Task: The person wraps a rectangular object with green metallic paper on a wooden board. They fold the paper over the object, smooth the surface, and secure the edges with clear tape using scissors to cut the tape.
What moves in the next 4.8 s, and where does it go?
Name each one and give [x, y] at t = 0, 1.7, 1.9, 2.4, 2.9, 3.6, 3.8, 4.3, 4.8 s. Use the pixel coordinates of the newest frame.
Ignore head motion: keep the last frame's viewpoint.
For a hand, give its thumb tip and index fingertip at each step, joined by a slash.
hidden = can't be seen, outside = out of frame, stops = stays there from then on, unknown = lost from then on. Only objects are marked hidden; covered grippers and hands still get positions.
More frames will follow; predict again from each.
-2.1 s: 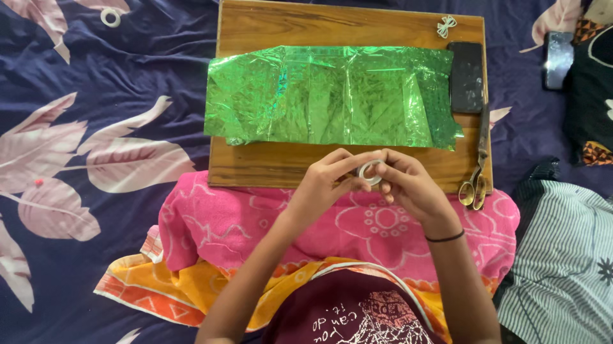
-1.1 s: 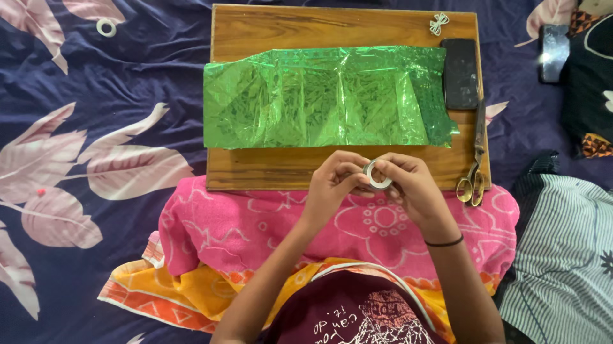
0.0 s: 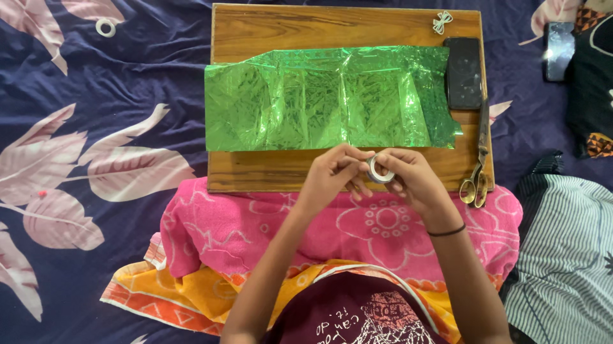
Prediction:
small roll of clear tape: [380, 168] [387, 75] [384, 127] [378, 153] [371, 174] [366, 157] [368, 154] [376, 144] [390, 124]
brass-handled scissors: [481, 161] [481, 161] [481, 161] [481, 161] [481, 161] [481, 161] [481, 161] [497, 134] [556, 151]
tape strip with blue and white tab: hidden [387, 43] [386, 98] [379, 136] [372, 144] hidden hidden hidden hidden
left hand: [361, 164]/[368, 156] [380, 10]/[373, 11] [391, 57]/[384, 55] [377, 124]/[387, 115] [367, 124]/[376, 113] [367, 132]/[379, 120] [366, 133]/[376, 124] [363, 63]/[381, 49] [401, 81]/[418, 70]
right hand: [383, 154]/[377, 166] [390, 70]/[381, 72] [392, 127]/[381, 132] [389, 163]/[381, 146] [377, 175]/[373, 168] [381, 158]/[372, 152] [421, 161]/[422, 154] [468, 144]/[481, 131] [472, 188]/[494, 156]

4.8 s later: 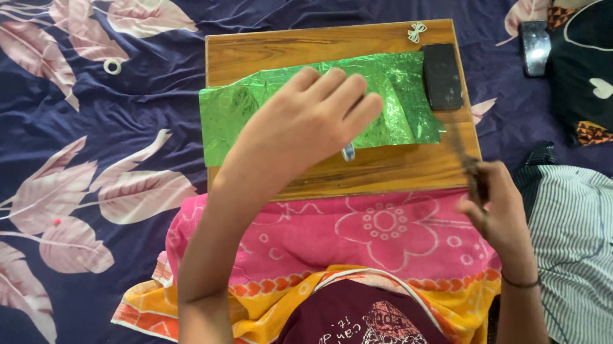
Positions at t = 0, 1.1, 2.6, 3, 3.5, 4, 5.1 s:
small roll of clear tape: [349, 152] hidden [333, 174] stops
brass-handled scissors: [469, 170] [406, 170] [402, 224] [389, 175] [365, 183] [387, 222] [362, 228]
green metallic wrapping paper: [321, 105] [321, 105] [307, 113] [307, 118] stops
tape strip with blue and white tab: hidden hidden [302, 132] [315, 155] [338, 200] [310, 157] [328, 169]
left hand: [346, 114]/[356, 104] [339, 136]/[349, 126] [288, 126]/[275, 125] [312, 174]/[306, 168] [323, 210]/[321, 205] [310, 173]/[304, 172] [321, 177]/[314, 176]
right hand: [452, 205]/[473, 171] [410, 207]/[434, 166] [409, 252]/[407, 241] [386, 210]/[388, 198] [372, 208]/[365, 204] [419, 248]/[381, 252] [374, 254]/[364, 255]

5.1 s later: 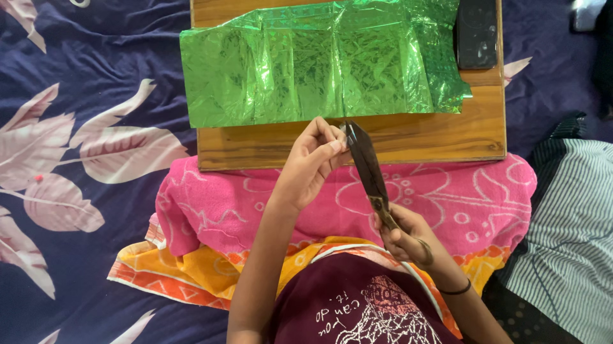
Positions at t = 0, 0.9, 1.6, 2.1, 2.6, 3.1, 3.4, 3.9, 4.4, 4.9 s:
brass-handled scissors: [377, 199] [399, 217] [451, 139] [464, 137] stops
tape strip with blue and white tab: [347, 134] [344, 121] [340, 141] [344, 138] [333, 121] [290, 62] [344, 53] [374, 63] [377, 64] [370, 60]
small piece of clear tape: hidden hidden hidden [360, 162] [416, 141] [383, 116] [400, 114] stops
left hand: [337, 143]/[328, 142] [326, 132]/[319, 135] [316, 155]/[310, 154] [352, 168]/[346, 161] [362, 164]/[366, 135] [344, 125]/[344, 76] [371, 125]/[383, 93] [387, 134]/[404, 106] [390, 136]/[403, 106] [394, 132]/[415, 88]
right hand: [390, 231]/[376, 226] [425, 246]/[394, 234] [468, 163]/[469, 143] [373, 171]/[371, 166] [426, 151]/[418, 149] [389, 135]/[384, 126] [406, 136]/[401, 122] [408, 136]/[402, 123] [405, 136]/[400, 124] [404, 134]/[397, 124]

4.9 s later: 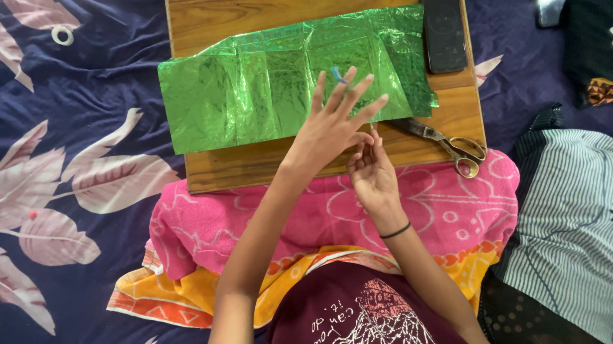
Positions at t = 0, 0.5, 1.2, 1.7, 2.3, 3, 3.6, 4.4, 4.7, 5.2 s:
tape strip with blue and white tab: [338, 75] [307, 58] [289, 48] [292, 69] [279, 65] [290, 71] [291, 73] [350, 129] [349, 157] [336, 146]
small piece of clear tape: [374, 127] [376, 128] [375, 109] hidden hidden hidden hidden hidden hidden hidden
left hand: [370, 141]/[383, 98] [357, 111]/[357, 66] [347, 96]/[342, 49] [339, 124]/[326, 57] [336, 124]/[320, 54] [336, 130]/[318, 58] [339, 130]/[324, 60] [238, 119]/[309, 81] [247, 127]/[328, 99] [258, 133]/[328, 110]
right hand: [381, 141]/[374, 132] [378, 141]/[372, 133] [377, 111]/[375, 120] [374, 110]/[371, 114] [372, 109]/[367, 115] [369, 107]/[370, 114] [365, 111]/[369, 118] [372, 141]/[346, 120] [365, 144]/[359, 142] [349, 150]/[353, 131]

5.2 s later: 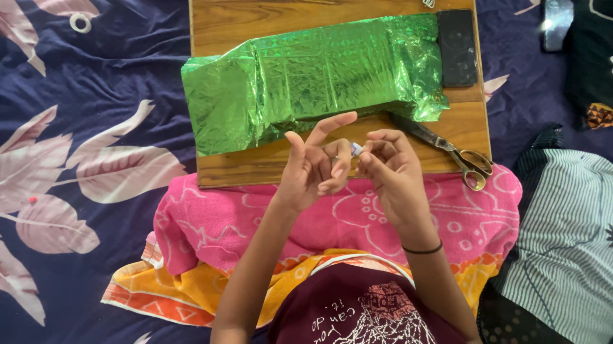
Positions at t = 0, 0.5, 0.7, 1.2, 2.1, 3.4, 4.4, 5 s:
tape strip with blue and white tab: [355, 150] [381, 161] [382, 159] [383, 169] [378, 168] [378, 170] [376, 171] [363, 129]
left hand: [284, 132]/[351, 115] [321, 139]/[345, 120] [364, 162]/[378, 151] [371, 171]/[376, 165] [361, 173]/[358, 169] [362, 171]/[347, 135] [353, 167]/[344, 161] [343, 123]/[347, 106]
right hand: [367, 155]/[371, 137] [388, 157]/[387, 154] [393, 162]/[394, 154] [392, 166]/[391, 157] [392, 168]/[390, 161] [390, 169]/[387, 160] [392, 173]/[388, 165] [464, 172]/[453, 146]

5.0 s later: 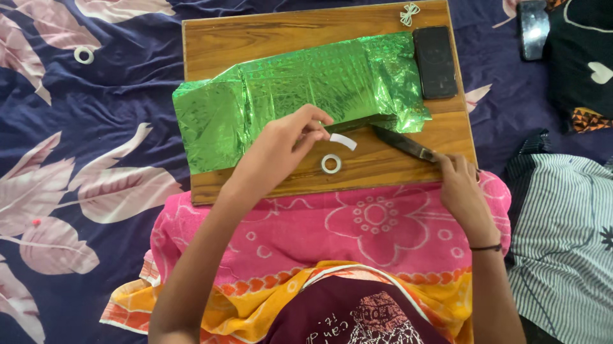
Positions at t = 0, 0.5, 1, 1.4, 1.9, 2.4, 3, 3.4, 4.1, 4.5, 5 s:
brass-handled scissors: [431, 157] [415, 197] [366, 232] [360, 224] [349, 215] [343, 215] [340, 220] [370, 219] [414, 163] [398, 158] [398, 158]
tape strip with blue and white tab: [341, 140] [339, 114] [349, 132] [347, 142] [335, 150] [332, 154] [332, 155] [374, 136] [428, 111] [412, 110] [412, 110]
left hand: [321, 136]/[325, 120] [311, 117]/[318, 109] [325, 137]/[333, 128] [324, 146]/[330, 135] [315, 155]/[323, 143] [312, 161]/[316, 143] [309, 163]/[315, 145] [315, 163]/[323, 146] [290, 169]/[282, 163] [299, 177]/[288, 162] [295, 183]/[288, 165]
right hand: [451, 178]/[439, 153] [416, 224]/[405, 212] [398, 256]/[360, 253] [384, 248]/[354, 241] [376, 240]/[350, 238] [349, 243]/[346, 242] [345, 245]/[344, 245] [372, 241]/[367, 242] [398, 192]/[417, 171] [361, 179]/[359, 174] [306, 173]/[305, 169]

